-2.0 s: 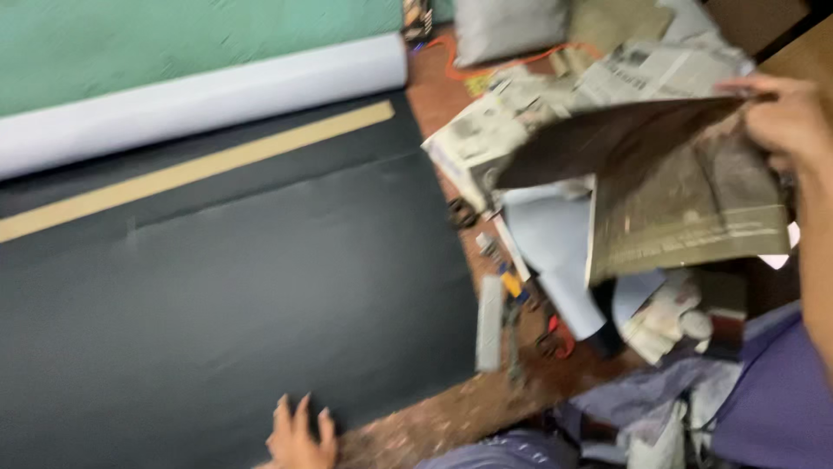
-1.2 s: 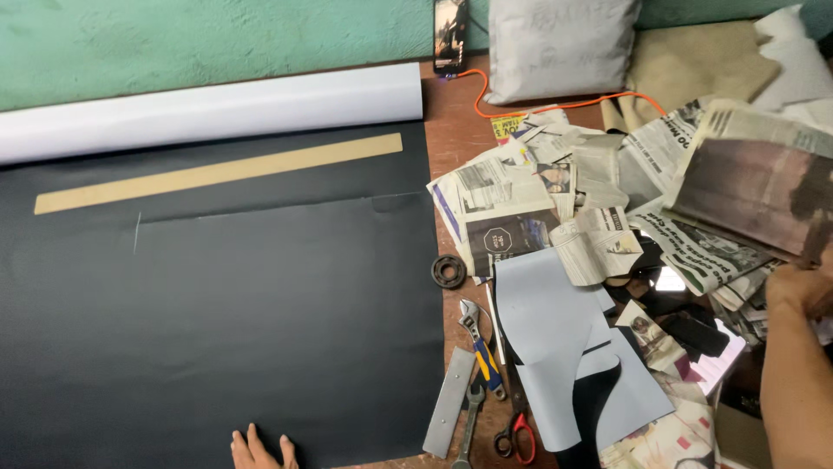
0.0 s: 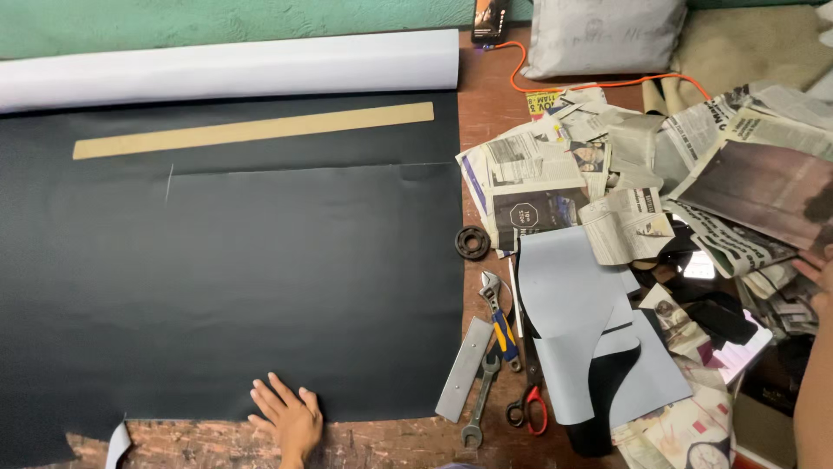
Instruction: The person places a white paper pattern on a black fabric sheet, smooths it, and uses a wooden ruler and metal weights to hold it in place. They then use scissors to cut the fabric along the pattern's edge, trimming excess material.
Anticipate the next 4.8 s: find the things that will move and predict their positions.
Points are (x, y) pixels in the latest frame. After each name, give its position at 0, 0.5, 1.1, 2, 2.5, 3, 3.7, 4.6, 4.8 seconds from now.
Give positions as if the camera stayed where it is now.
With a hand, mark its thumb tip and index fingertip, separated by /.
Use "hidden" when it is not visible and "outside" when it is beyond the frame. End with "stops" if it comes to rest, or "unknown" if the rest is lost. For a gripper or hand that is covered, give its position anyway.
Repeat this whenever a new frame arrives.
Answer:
black fabric sheet with white backing: (241, 287) (241, 287) (241, 287) (197, 318) (185, 276) (97, 299) (138, 299) (75, 313) (67, 311)
left hand: (307, 381)/(265, 364) (315, 373)/(265, 361) (333, 373)/(267, 365) (171, 429)/(150, 413) (163, 430)/(148, 412) outside outside outside outside
right hand: (832, 224)/(817, 218) (802, 306)/(822, 278) (575, 367)/(569, 352) (402, 352)/(411, 348) (178, 232)/(195, 196) (39, 370)/(33, 346) (155, 382)/(174, 365) (95, 357)/(107, 323) (112, 356)/(128, 322)

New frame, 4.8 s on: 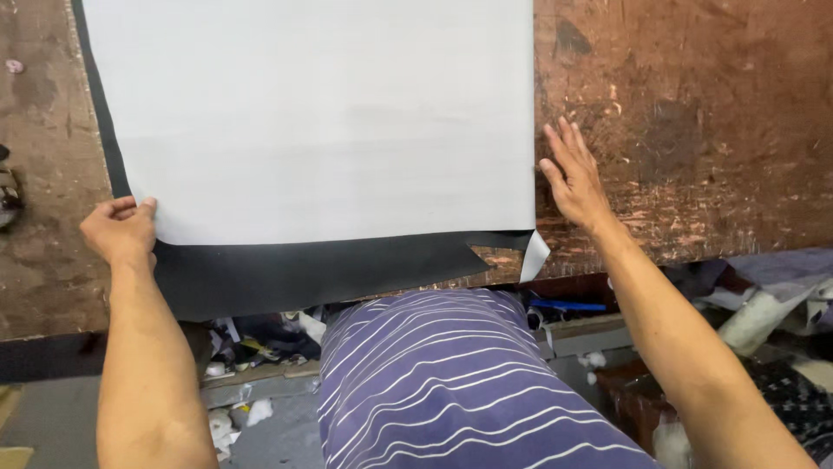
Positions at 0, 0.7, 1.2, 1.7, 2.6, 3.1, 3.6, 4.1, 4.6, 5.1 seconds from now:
black fabric sheet with white backing: (325, 130) (329, 141) (347, 117) (339, 115) (322, 150) (327, 120) (329, 99) (324, 133) (343, 129) (353, 112)
left hand: (156, 189)/(137, 188) (153, 191)/(136, 194) (151, 203)/(128, 198) (148, 208)/(129, 201) (147, 205)/(129, 199) (147, 206)/(128, 201) (155, 216)/(135, 210) (154, 212)/(133, 205) (151, 209)/(130, 203) (163, 212)/(139, 173)
right hand: (538, 156)/(543, 115) (506, 192)/(505, 146) (502, 191)/(500, 145) (501, 191)/(498, 146) (515, 223)/(506, 152) (522, 232)/(509, 155) (522, 233)/(510, 156) (524, 231)/(511, 156) (520, 230)/(508, 152) (520, 231)/(504, 151)

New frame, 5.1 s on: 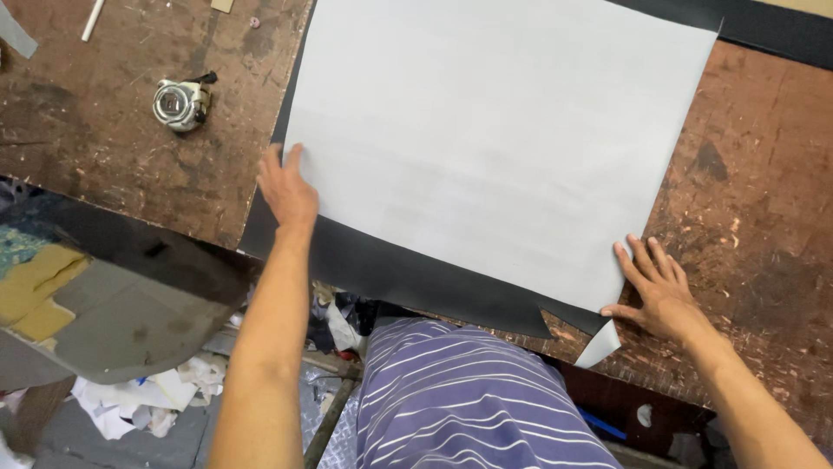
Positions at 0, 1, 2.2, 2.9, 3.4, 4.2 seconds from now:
black fabric sheet with white backing: (475, 150) (424, 172) stops
left hand: (300, 169)/(301, 131) (372, 184)/(365, 153) (360, 194)/(346, 167) (386, 169)/(378, 131) (386, 168)/(381, 126) (383, 173)/(376, 132)
right hand: (593, 315)/(607, 235) (617, 169)/(658, 129) (640, 99)/(682, 67) (611, 146)/(641, 106) (584, 285)/(595, 233) (599, 310)/(607, 250)

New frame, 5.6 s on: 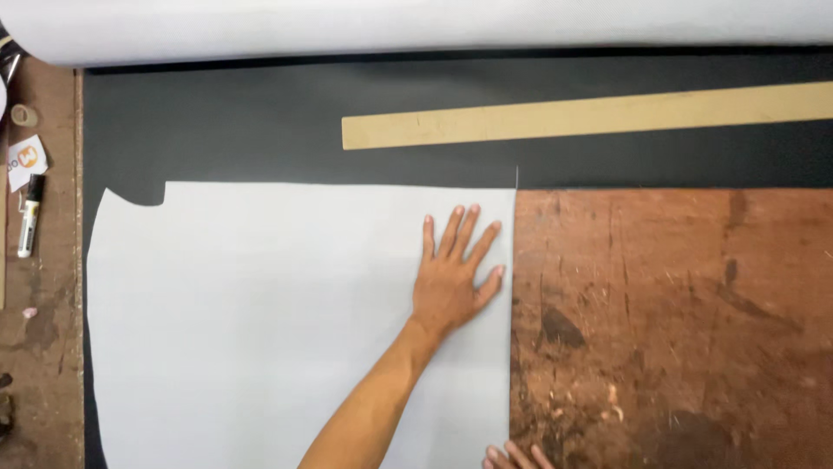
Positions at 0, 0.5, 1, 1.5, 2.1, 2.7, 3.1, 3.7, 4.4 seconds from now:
black fabric sheet with white backing: (299, 319) (290, 308) (317, 325) stops
left hand: (500, 268)/(499, 223) (501, 276)/(501, 233) (498, 270)/(498, 227) (407, 337)/(386, 301) outside/(473, 460) outside/(479, 451) outside/(475, 442) outside/(472, 442) outside/(307, 449)

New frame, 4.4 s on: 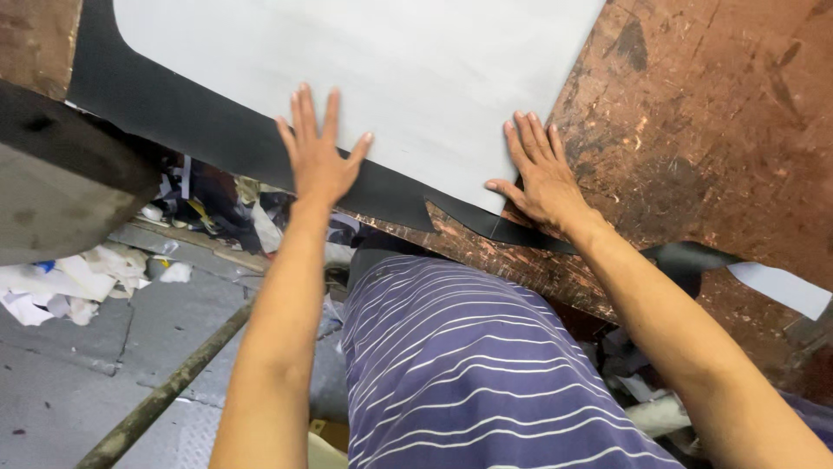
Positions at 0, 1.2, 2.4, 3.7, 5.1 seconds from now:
left hand: (381, 139)/(345, 83) (377, 138)/(333, 80) (361, 135)/(326, 84) (482, 179)/(486, 146) (472, 196)/(462, 152)
right hand: (478, 182)/(502, 111) (482, 218)/(496, 117) (484, 215)/(501, 122) (482, 214)/(499, 120) (827, 296)/(825, 305)

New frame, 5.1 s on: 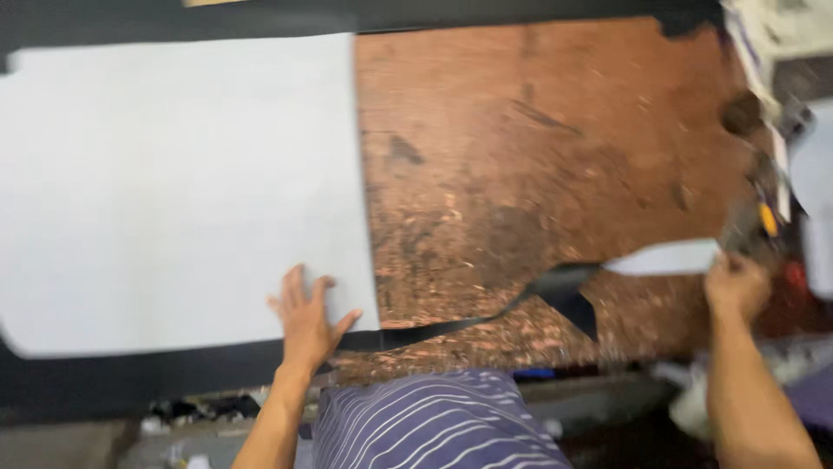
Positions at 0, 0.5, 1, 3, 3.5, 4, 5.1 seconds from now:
flat rectangular metal plate: (738, 228) hidden hidden (773, 255) hidden hidden (271, 211)
steel open-ended spanner: hidden hidden hidden hidden (729, 127) (656, 144) (490, 166)
round black metal weight: (741, 115) (741, 115) (741, 115) (741, 115) (731, 121) (655, 142) (478, 157)
left hand: (358, 314)/(330, 283) (370, 297)/(342, 263) (380, 290)/(346, 252) unknown

